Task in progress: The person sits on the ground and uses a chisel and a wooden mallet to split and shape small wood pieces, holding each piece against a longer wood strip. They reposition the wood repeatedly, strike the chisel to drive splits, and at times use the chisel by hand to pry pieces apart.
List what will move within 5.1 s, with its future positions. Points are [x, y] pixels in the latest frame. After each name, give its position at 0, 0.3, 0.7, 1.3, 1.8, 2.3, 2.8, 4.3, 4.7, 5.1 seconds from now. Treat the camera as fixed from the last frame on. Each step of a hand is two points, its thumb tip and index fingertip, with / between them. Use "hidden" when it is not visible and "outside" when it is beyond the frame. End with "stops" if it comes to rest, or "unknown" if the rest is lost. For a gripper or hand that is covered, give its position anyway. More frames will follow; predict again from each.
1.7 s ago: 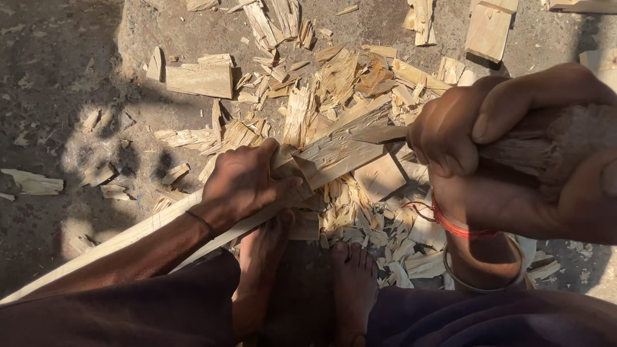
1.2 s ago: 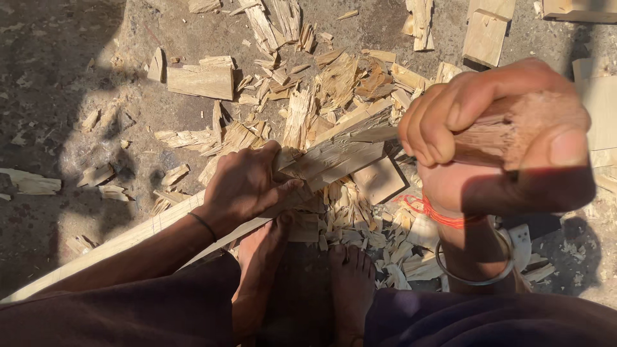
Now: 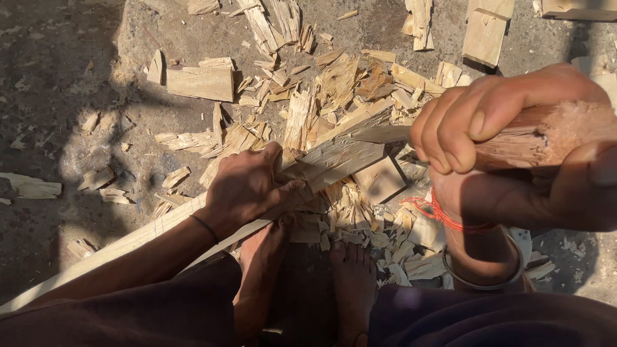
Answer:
chisel with a worn wooden handle: [487, 145] [476, 141] [473, 137] [401, 120] [396, 125] [405, 140] [465, 135] [457, 112] [413, 130] [457, 111]
left hand: [296, 182]/[272, 169] [297, 186]/[276, 173] [298, 184]/[268, 173] [302, 184]/[271, 165] [300, 182]/[270, 163] [306, 183]/[274, 165] [304, 185]/[273, 166] [293, 181]/[269, 160] [303, 180]/[275, 153] [301, 178]/[270, 162]
right hand: [501, 126]/[431, 125] [523, 172]/[458, 148] [496, 122]/[428, 121] [447, 114]/[396, 114] [440, 110]/[389, 107] [435, 126]/[394, 125] [474, 127]/[418, 126] [529, 94]/[451, 106] [459, 92]/[415, 111] [524, 88]/[452, 106]

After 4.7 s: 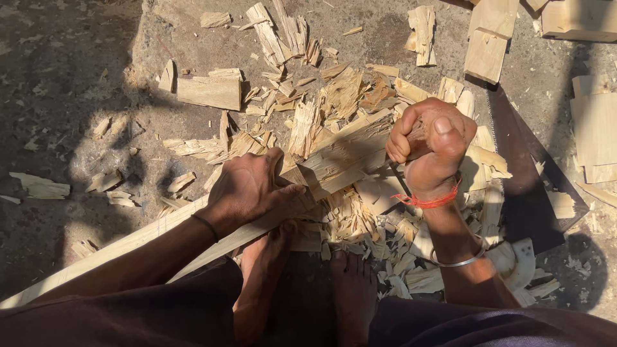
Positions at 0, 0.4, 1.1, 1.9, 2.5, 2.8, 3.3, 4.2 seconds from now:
chisel with a worn wooden handle: [415, 143] [458, 126] [421, 131] [410, 134] [418, 148] [385, 149] [457, 137] [352, 145]
long pale wooden plank with a notched end: [245, 215] [245, 215] [246, 214] [247, 214] [253, 215] [256, 213] [256, 214] [261, 210]
left hand: [306, 189]/[279, 162] [304, 187]/[274, 171] [304, 190]/[274, 171] [308, 195]/[283, 155] [303, 179]/[280, 170] [303, 187]/[280, 175] [297, 191]/[291, 159] [296, 195]/[287, 168]
right hand: [459, 107]/[417, 125] [522, 105]/[453, 121] [493, 110]/[433, 122] [468, 114]/[415, 121] [448, 137]/[398, 142] [413, 120]/[376, 137] [450, 126]/[402, 124] [439, 137]/[386, 131]

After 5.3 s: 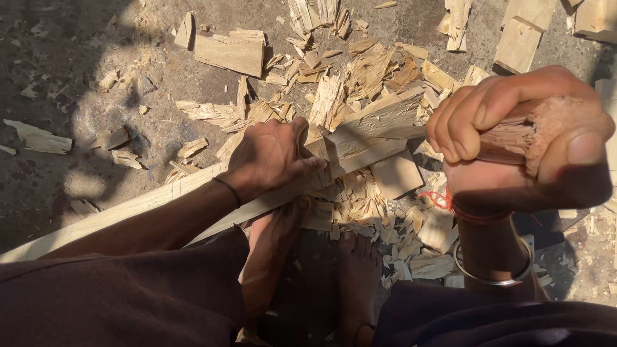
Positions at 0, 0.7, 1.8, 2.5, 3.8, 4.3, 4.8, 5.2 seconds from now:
chisel with a worn wooden handle: [487, 137] [438, 120] [414, 126] [500, 131] [405, 130] [411, 143] [476, 138] [469, 140]
left hand: [322, 164]/[297, 140] [312, 147]/[304, 140] [322, 165]/[298, 139] [318, 166]/[292, 138] [322, 168]/[294, 142] stops
right hand: [508, 141]/[456, 132] [495, 108]/[435, 112] [470, 107]/[426, 118] [542, 123]/[480, 116] [455, 112]/[414, 128] [448, 122]/[407, 133] [515, 122]/[446, 124] [486, 123]/[429, 121]

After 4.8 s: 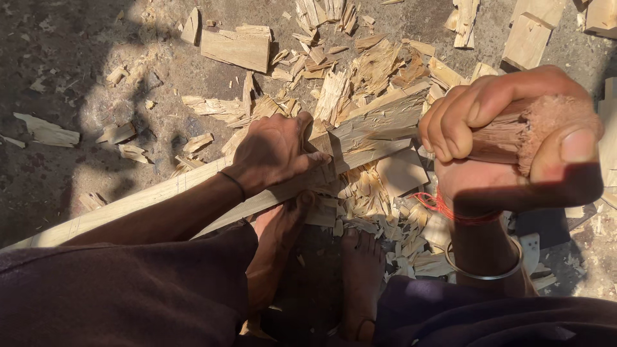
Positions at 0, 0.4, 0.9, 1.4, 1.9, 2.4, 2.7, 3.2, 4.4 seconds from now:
chisel with a worn wooden handle: [482, 135] [475, 137] [392, 127] [428, 131] [483, 138] [411, 124] [411, 127] [439, 135] [468, 147]
left hand: [328, 164]/[303, 131] [330, 161]/[305, 131] [329, 163]/[301, 132] [327, 159]/[301, 133] [329, 162]/[301, 134] [330, 162]/[301, 134] [330, 162]/[299, 138] [327, 160]/[299, 138] [318, 165]/[295, 146]
right hand: [523, 119]/[452, 121] [493, 119]/[435, 118] [445, 120]/[405, 124] [471, 115]/[428, 120] [511, 132]/[455, 133] [456, 116]/[417, 120] [469, 118]/[426, 114] [466, 126]/[421, 128] [511, 139]/[461, 137]

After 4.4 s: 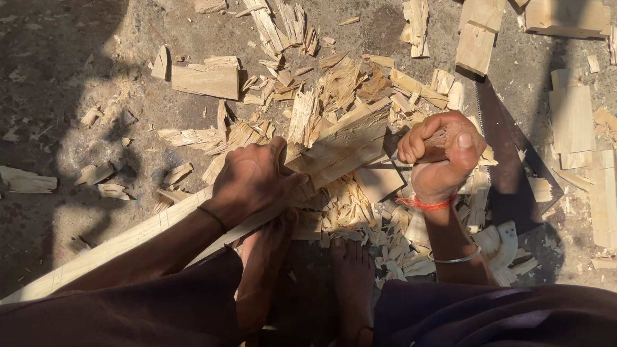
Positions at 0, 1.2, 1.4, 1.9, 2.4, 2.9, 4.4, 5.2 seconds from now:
chisel with a worn wooden handle: [434, 147] [552, 183] [561, 181] [463, 214] [448, 222] [432, 220] [372, 167] [421, 183]
long pale wooden plank with a notched end: [249, 207] [293, 229] [291, 230] [287, 231] [294, 232] [272, 227] [281, 159] [264, 191]
left hand: [300, 179]/[276, 164] [299, 267]/[327, 196] [297, 271]/[320, 196] [326, 240]/[314, 177] [296, 180]/[299, 184] [210, 225]/[209, 239] [254, 182]/[254, 157] [302, 183]/[293, 180]
right hand: [469, 135]/[427, 138] outside/[578, 145] [499, 150]/[512, 143] [339, 261]/[341, 248] [330, 264]/[330, 252] [323, 265]/[324, 251] [347, 154]/[352, 152] [374, 188]/[379, 152]

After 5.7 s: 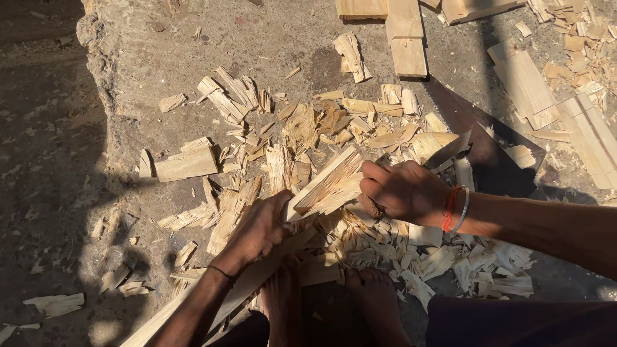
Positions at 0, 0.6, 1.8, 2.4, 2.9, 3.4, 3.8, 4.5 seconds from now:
chisel with a worn wooden handle: [405, 183] [409, 189] [424, 184] [417, 194] [442, 106] [428, 92] [401, 116] [407, 124]
broad split-off wood splinter: [337, 198] [334, 199] [345, 201] [342, 209] hidden hidden hidden hidden
left hand: [283, 223]/[298, 204] [282, 186]/[303, 176] [313, 223]/[304, 206] [295, 237]/[291, 201] [292, 237]/[288, 208] [313, 231]/[289, 204] [314, 228]/[290, 203] [322, 229]/[299, 203]
right hand: [368, 199]/[380, 191] [371, 201]/[369, 193] [392, 205]/[387, 192] [375, 203]/[369, 193] [411, 110]/[395, 95] [405, 71]/[408, 73] [358, 122]/[368, 99] [422, 102]/[392, 117]

